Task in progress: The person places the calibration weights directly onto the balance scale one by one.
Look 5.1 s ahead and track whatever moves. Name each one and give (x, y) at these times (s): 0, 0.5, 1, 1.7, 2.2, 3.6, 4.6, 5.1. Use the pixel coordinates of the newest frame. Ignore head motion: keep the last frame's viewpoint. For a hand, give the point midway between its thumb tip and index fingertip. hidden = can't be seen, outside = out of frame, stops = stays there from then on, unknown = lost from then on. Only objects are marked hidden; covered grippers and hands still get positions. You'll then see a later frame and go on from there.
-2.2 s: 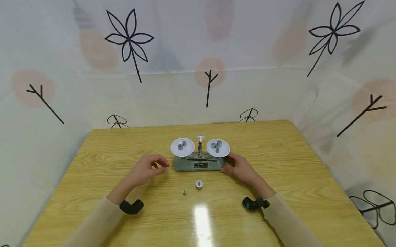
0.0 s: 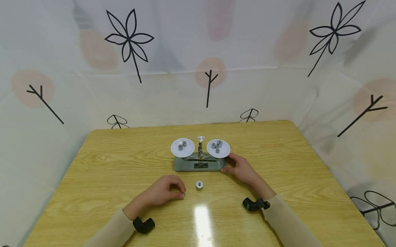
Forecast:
small silver calibration weight: (184, 193) (183, 193) (182, 187) (177, 173) (175, 163) (181, 151) stops
left hand: (190, 196) (188, 194) (187, 188) (182, 175) (181, 166) (187, 153) (187, 151) (184, 149)

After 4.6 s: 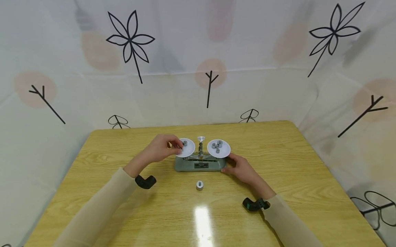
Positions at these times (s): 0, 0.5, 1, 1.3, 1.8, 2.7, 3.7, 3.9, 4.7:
left hand: (187, 151) (185, 149) (176, 150) (173, 155) (175, 167) (198, 188) (209, 191) stops

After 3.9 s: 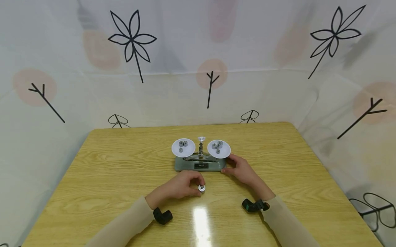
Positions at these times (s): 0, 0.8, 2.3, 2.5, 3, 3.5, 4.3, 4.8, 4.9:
large silver calibration weight: (202, 188) (200, 188) (198, 183) (197, 182) (194, 178) (188, 171) (183, 157) (184, 150) (185, 149)
left hand: (208, 192) (207, 192) (204, 187) (203, 185) (199, 181) (194, 175) (189, 160) (190, 153) (190, 153)

